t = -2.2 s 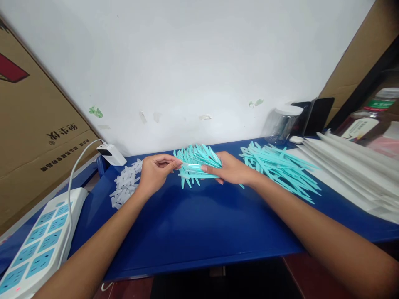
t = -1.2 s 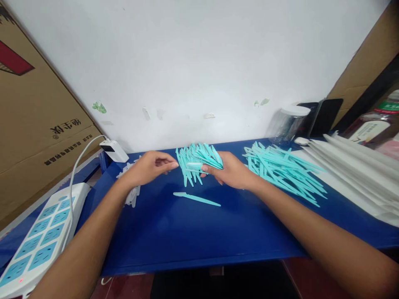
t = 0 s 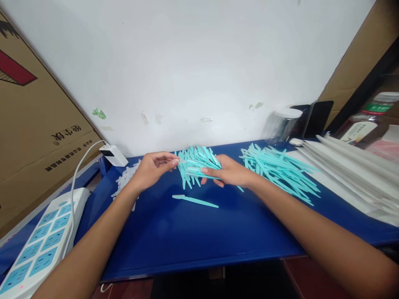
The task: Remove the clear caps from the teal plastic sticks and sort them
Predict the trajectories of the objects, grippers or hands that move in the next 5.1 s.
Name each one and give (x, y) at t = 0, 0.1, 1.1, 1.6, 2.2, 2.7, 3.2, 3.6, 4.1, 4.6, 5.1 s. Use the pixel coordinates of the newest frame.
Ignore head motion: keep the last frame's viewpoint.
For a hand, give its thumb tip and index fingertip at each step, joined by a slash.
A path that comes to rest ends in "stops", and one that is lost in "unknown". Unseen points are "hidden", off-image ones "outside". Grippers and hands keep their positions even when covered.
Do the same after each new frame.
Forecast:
clear plastic cap: (180, 159) (181, 160) (185, 164) (182, 159) (186, 167) hidden hidden hidden hidden hidden hidden
clear plastic cap: hidden hidden hidden hidden hidden (148, 164) (162, 155) (187, 162) (187, 162) (187, 161) (192, 168)
left hand: (180, 163)/(179, 161) (180, 163)/(180, 160) (182, 165)/(180, 161) (180, 162)/(177, 158) (184, 169)/(183, 163) (148, 171)/(147, 169) (168, 159)/(166, 155) (185, 160)/(185, 160) (184, 161)/(184, 157) (184, 161)/(185, 159) (191, 170)/(193, 169)
right hand: (201, 172)/(203, 179) (200, 173)/(204, 180) (201, 175)/(204, 181) (201, 175)/(205, 180) (199, 180)/(201, 182) (200, 176)/(204, 177) (201, 176)/(205, 177) (200, 175)/(202, 178) (200, 177)/(200, 179) (200, 178)/(200, 178) (199, 182)/(194, 176)

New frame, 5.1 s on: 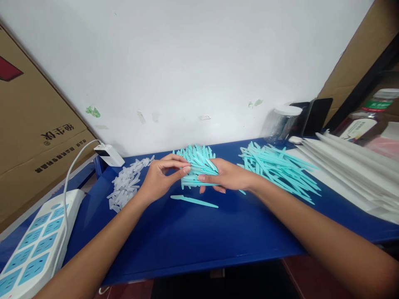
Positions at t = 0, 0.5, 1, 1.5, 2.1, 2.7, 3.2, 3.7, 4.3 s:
clear plastic cap: hidden hidden hidden (161, 167) (163, 166) (177, 155) (187, 163) (186, 163) (192, 170)
left hand: (190, 170)/(192, 169) (190, 168)/(188, 166) (191, 168)/(192, 167) (161, 166)/(160, 163) (168, 168)/(168, 163) (177, 158)/(176, 154) (185, 163)/(181, 160) (184, 162)/(180, 160) (190, 169)/(188, 167)
right hand: (199, 182)/(193, 175) (197, 180)/(195, 175) (195, 182)/(196, 175) (198, 180)/(201, 175) (199, 180)/(202, 176) (198, 178)/(201, 173) (198, 180)/(198, 175) (198, 180)/(198, 174) (197, 185)/(196, 178)

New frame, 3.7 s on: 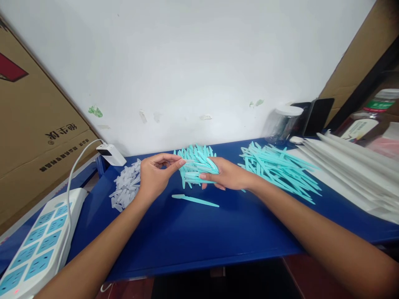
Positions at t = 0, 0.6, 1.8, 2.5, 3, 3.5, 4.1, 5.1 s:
bunch of teal plastic sticks: (204, 170) (203, 172) (205, 168) (204, 170) (202, 174) (200, 176) (197, 177) (195, 179)
clear plastic cap: (188, 162) (194, 169) hidden hidden hidden hidden hidden hidden
clear plastic cap: hidden hidden (151, 161) (176, 154) (193, 165) (196, 169) (192, 170) (190, 172)
left hand: (185, 162)/(181, 159) (191, 168)/(189, 166) (154, 163)/(153, 162) (175, 156)/(175, 154) (190, 167)/(193, 165) (193, 168)/(193, 167) (189, 170)/(189, 169) (189, 172)/(188, 174)
right hand: (199, 179)/(199, 173) (198, 184)/(197, 177) (202, 173)/(213, 168) (199, 176)/(205, 172) (199, 184)/(204, 179) (198, 187)/(204, 180) (199, 186)/(201, 178) (199, 189)/(199, 179)

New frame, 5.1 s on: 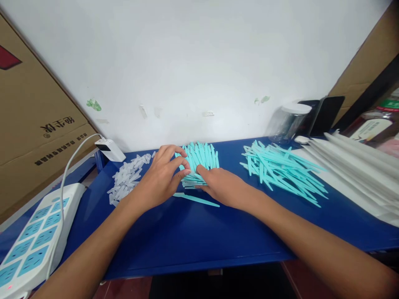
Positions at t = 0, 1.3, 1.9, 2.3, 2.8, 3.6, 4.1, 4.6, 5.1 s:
bunch of teal plastic sticks: (195, 178) (198, 176) (197, 176) (199, 172) (201, 168) (202, 169) stops
clear plastic cap: hidden hidden hidden hidden hidden (164, 160) (170, 151) (186, 156) (186, 157)
left hand: (189, 170)/(188, 172) (195, 169)/(195, 166) (196, 173)/(197, 173) (165, 146)/(166, 135) (157, 159)/(159, 159) (166, 160)/(165, 159) (171, 149)/(173, 152) (183, 159)/(181, 152) (183, 158)/(180, 154)
right hand: (199, 188)/(200, 178) (196, 185)/(196, 175) (195, 185)/(195, 174) (197, 180)/(197, 169) (200, 176)/(200, 165) (202, 177)/(201, 166) (202, 176)/(200, 165) (202, 179)/(200, 166) (202, 181)/(199, 167)

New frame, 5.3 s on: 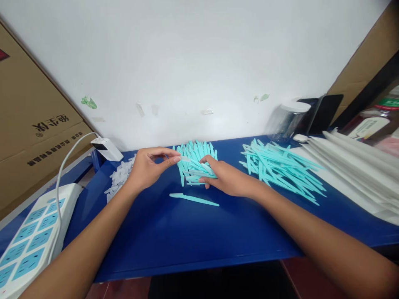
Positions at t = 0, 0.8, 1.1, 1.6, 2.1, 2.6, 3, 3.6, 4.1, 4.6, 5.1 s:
clear plastic cap: (185, 159) (193, 166) (190, 165) hidden hidden hidden hidden hidden hidden hidden hidden
clear plastic cap: hidden hidden hidden hidden (149, 158) (154, 156) (182, 151) (187, 157) (191, 160) (192, 161) hidden
left hand: (181, 158)/(179, 156) (190, 167)/(187, 162) (187, 163)/(188, 156) (152, 159)/(151, 157) (148, 158)/(149, 158) (153, 157)/(157, 154) (181, 155)/(180, 149) (183, 155)/(181, 153) (189, 161)/(188, 158) (190, 160)/(192, 162) (195, 166)/(200, 162)
right hand: (201, 181)/(199, 167) (196, 188)/(196, 174) (197, 186)/(194, 172) (201, 177)/(200, 164) (202, 176)/(200, 164) (202, 175)/(200, 164) (201, 175)/(200, 164) (199, 176)/(198, 165) (197, 179)/(196, 165) (195, 178)/(196, 165) (196, 175)/(196, 161)

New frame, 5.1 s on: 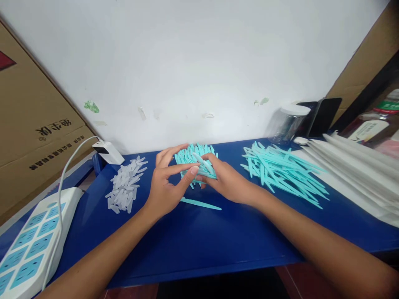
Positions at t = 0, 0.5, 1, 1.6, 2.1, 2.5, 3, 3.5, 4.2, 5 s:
clear plastic cap: hidden hidden (149, 163) (164, 182) (172, 173) (186, 163) (185, 163) (187, 164) (186, 168) (187, 171)
left hand: (197, 169)/(202, 165) (150, 161)/(149, 158) (151, 164)/(151, 162) (167, 172)/(163, 170) (176, 176)/(170, 177) (185, 166)/(186, 163) (184, 164)/(183, 160) (185, 168)/(183, 162) (184, 170)/(184, 166) (184, 173)/(183, 168)
right hand: (198, 178)/(198, 164) (201, 178)/(201, 165) (200, 180)/(203, 171) (200, 178)/(203, 170) (201, 180)/(204, 172) (199, 184)/(199, 174) (199, 184)/(199, 173) (200, 183)/(199, 172) (199, 188)/(196, 173) (198, 188)/(197, 176)

